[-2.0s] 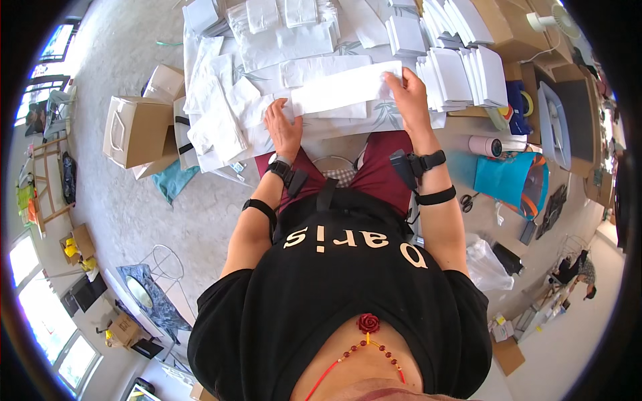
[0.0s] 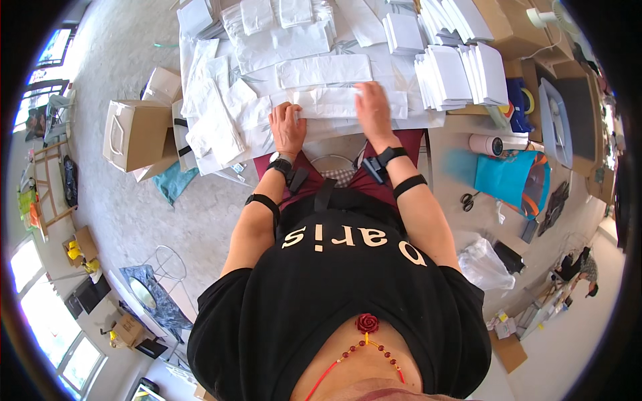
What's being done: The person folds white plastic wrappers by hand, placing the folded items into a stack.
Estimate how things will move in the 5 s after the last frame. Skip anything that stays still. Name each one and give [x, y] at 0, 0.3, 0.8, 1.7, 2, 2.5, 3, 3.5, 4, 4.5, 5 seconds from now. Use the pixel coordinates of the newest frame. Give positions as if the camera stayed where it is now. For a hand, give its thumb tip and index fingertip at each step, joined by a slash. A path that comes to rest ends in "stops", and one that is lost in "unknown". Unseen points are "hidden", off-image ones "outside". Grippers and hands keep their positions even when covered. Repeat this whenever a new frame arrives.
white plastic wrapper: [343, 102] [349, 103] [345, 102] [353, 101] [359, 102] [352, 102] [353, 103] [363, 103] [375, 101] [375, 101] [369, 105]
white plastic wrapper: [323, 70] [323, 70] [323, 70] [323, 70] [323, 70] [323, 70] [323, 70] [323, 70] [318, 72] [322, 70] [282, 50]
left hand: [300, 119]/[298, 109] [301, 117]/[299, 108] [286, 107]/[282, 105] [306, 100]/[306, 95] [321, 98]/[320, 97] [298, 86]/[313, 87] [342, 129]/[333, 99] [330, 107]/[333, 94] [354, 74]/[351, 73] [342, 65]/[341, 64] [273, 57]/[274, 54]
right hand: [363, 94]/[366, 85] [327, 105]/[326, 98] [322, 111]/[320, 94] [320, 115]/[319, 91] [336, 111]/[340, 88] [354, 101]/[362, 87] [355, 101]/[362, 87] [343, 110]/[339, 103] [340, 111]/[338, 105] [340, 109]/[338, 105] [325, 86]/[325, 77]

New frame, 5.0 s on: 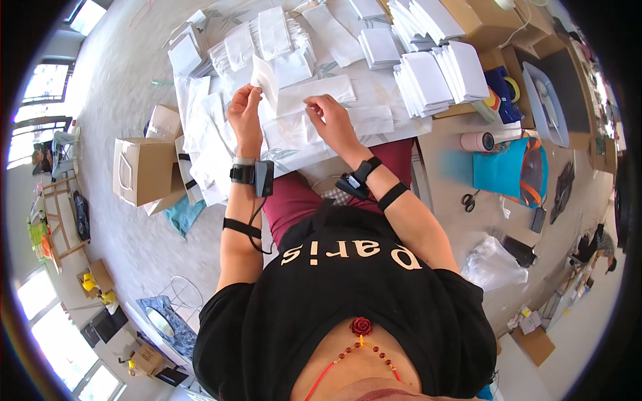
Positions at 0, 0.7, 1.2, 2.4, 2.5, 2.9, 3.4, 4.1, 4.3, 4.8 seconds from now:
white plastic wrapper: [267, 82] [294, 114] [303, 115] [308, 114] [308, 112] [307, 114] [303, 116] [300, 123] [300, 124] [305, 122]
left hand: [258, 90]/[259, 87] [289, 121]/[287, 118] [296, 121]/[295, 118] [306, 120]/[301, 115] [304, 119]/[299, 115] [305, 120]/[300, 116] [301, 121]/[296, 117] [305, 124]/[300, 119] [305, 123]/[301, 120] [285, 121]/[282, 119]
right hand: [309, 111]/[308, 103] [298, 119]/[298, 117] [306, 119]/[308, 117] [314, 118]/[313, 117] [314, 118]/[314, 117] [311, 119]/[311, 116] [310, 120]/[310, 118] [307, 122]/[307, 116] [309, 121]/[309, 115] [326, 116]/[327, 114]

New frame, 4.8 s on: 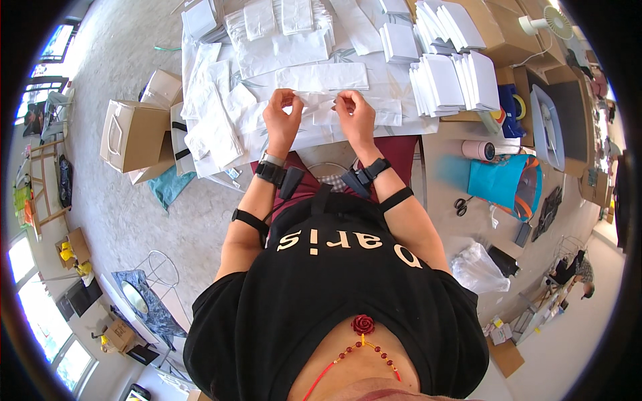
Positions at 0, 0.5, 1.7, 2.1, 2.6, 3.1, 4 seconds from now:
left hand: [296, 98]/[293, 96] [263, 112]/[264, 113] [277, 112]/[269, 111] [276, 115]/[269, 113] [276, 118]/[269, 114] [276, 119]/[270, 113] [354, 121]/[355, 101]
right hand: [338, 100]/[339, 98] [362, 115]/[359, 117] [354, 113]/[359, 112] [354, 113]/[363, 106] [354, 115]/[366, 106] [356, 115]/[368, 106] [395, 118]/[400, 118]

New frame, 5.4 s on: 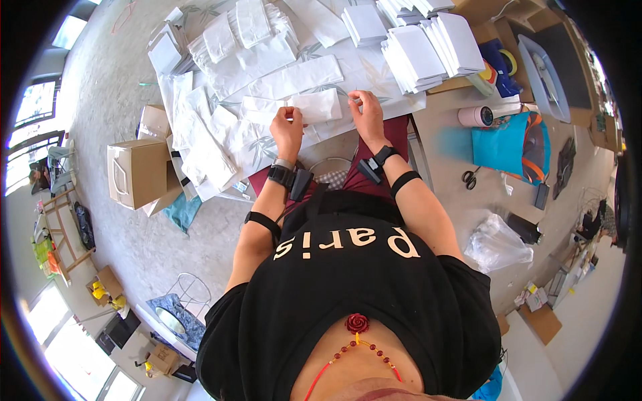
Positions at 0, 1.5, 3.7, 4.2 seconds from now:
white plastic wrapper: [281, 109] [285, 111] [322, 105] [317, 107]
left hand: [298, 109]/[297, 112] [248, 108]/[242, 109] [282, 129]/[277, 122] [281, 130]/[277, 124]
right hand: [350, 102]/[351, 95] [338, 117]/[334, 92] [378, 88]/[381, 90] [368, 91]/[372, 77]

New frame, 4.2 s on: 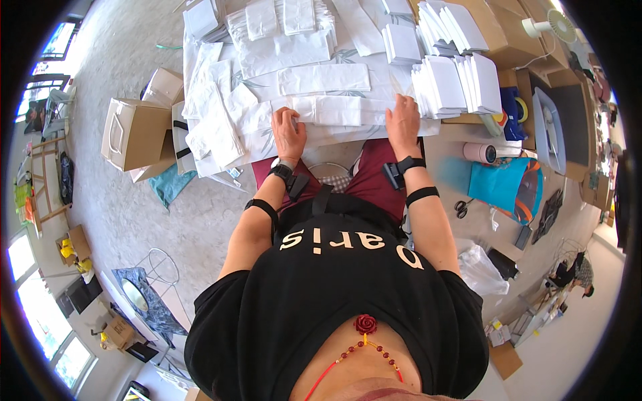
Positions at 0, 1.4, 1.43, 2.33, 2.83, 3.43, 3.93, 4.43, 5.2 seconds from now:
white plastic wrapper: [339, 109] [347, 108] [347, 108] [348, 105] [350, 107] [353, 108] [370, 107] [385, 106] [379, 108]
white plastic wrapper: [324, 78] [324, 78] [324, 78] [324, 78] [324, 78] [324, 78] [324, 78] [320, 77] [322, 62]
left hand: [298, 123]/[296, 116] [304, 108]/[300, 108] [304, 108]/[300, 107] [338, 110]/[326, 103] [320, 104]/[319, 100] [347, 134]/[335, 103] [334, 95]/[338, 88] [351, 82]/[348, 81] [316, 61]/[319, 61]
right hand: [391, 107]/[398, 94] [318, 121]/[316, 101] [318, 121]/[316, 101] [356, 103]/[360, 97] [356, 110]/[363, 98] [358, 111]/[361, 98] [343, 115]/[340, 112] stops

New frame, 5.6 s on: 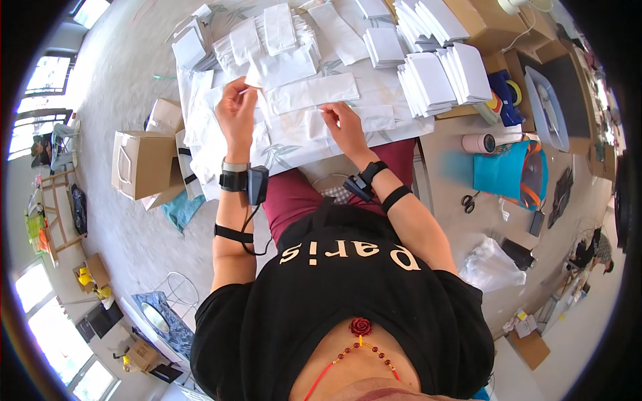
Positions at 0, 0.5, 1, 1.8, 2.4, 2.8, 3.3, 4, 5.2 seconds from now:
white plastic wrapper: [259, 88] [311, 118] [308, 118] [304, 118] [306, 117] [304, 123] [304, 125] [323, 121] [313, 129]
left hand: [253, 90]/[253, 85] [309, 120]/[307, 114] [306, 123]/[304, 116] [302, 121]/[303, 113] [304, 120]/[302, 114] [296, 120]/[294, 116] [281, 124]/[282, 123] [324, 132]/[313, 120] [281, 148]/[274, 151]
right hand: [323, 116]/[323, 109] [315, 117]/[315, 111] [315, 118]/[315, 113] [311, 118]/[309, 114] [311, 119]/[312, 116] [318, 114]/[320, 111] [334, 115]/[332, 113] [339, 121]/[338, 121] [352, 122]/[355, 120]

